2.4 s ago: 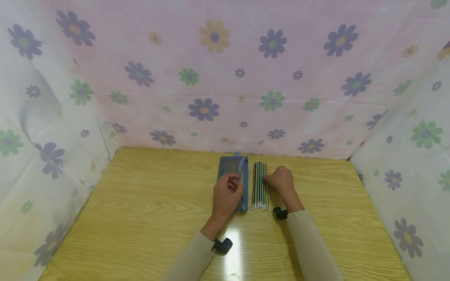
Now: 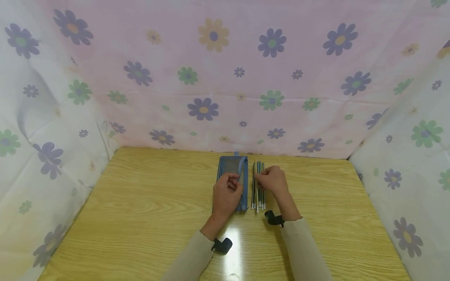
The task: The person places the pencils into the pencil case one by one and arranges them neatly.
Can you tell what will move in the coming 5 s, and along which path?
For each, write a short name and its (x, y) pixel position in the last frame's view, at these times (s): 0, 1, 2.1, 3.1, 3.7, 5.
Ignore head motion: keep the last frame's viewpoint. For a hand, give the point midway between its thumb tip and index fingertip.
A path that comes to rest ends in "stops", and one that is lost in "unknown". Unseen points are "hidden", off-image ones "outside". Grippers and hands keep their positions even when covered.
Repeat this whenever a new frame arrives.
yellow striped pencil: (257, 186) (249, 185) (245, 183) hidden hidden hidden
right hand: (252, 179) (245, 177) (240, 175) (245, 174) (253, 176) (261, 182)

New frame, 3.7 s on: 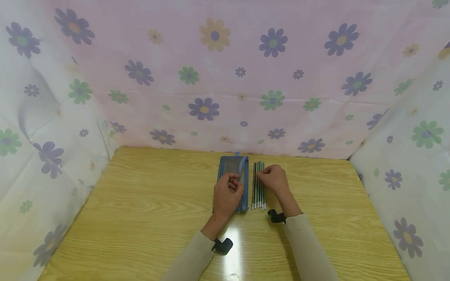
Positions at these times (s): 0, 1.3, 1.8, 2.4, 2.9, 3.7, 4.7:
right hand: (254, 176) (262, 182) (262, 181) (261, 179) (261, 179) (262, 182) (255, 181)

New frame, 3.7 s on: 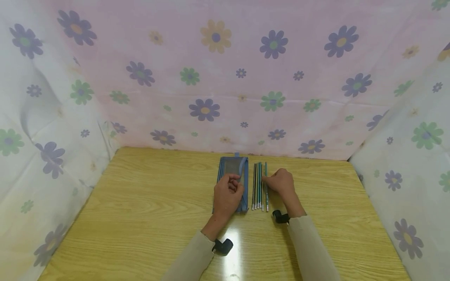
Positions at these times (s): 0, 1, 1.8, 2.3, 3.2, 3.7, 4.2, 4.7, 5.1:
teal striped pencil: (266, 187) (259, 186) (251, 186) (249, 186) (245, 185) hidden hidden hidden hidden
right hand: (263, 182) (255, 182) (247, 181) (245, 180) (241, 178) (242, 177) (250, 178) (257, 179) (259, 182)

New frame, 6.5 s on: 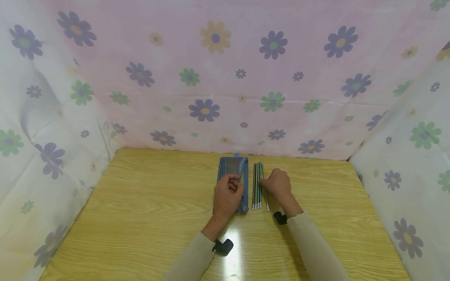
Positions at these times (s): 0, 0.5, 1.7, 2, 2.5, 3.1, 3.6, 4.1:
yellow striped pencil: (266, 187) (265, 187) (257, 185) (253, 185) (250, 186) (248, 185) (245, 184) hidden
right hand: (261, 183) (262, 185) (254, 184) (251, 183) (247, 183) (244, 181) (241, 179) (241, 178)

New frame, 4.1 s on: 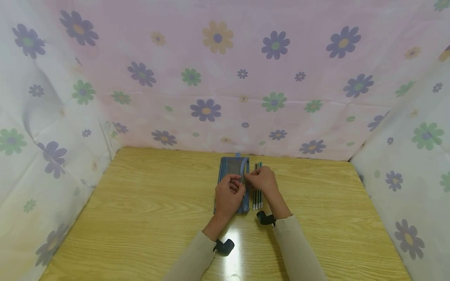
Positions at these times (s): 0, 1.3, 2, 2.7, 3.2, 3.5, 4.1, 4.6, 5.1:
right hand: (242, 178) (256, 179) (259, 182) (258, 182) (259, 179) (259, 180) (260, 182) stops

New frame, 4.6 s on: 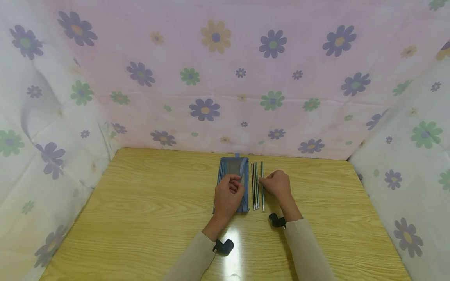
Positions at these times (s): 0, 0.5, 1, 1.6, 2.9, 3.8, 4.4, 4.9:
teal striped pencil: (263, 187) (261, 187) (255, 185) (252, 186) (245, 185) hidden hidden hidden
right hand: (259, 184) (256, 184) (251, 183) (248, 182) (241, 180) (248, 179) (253, 181) (254, 182)

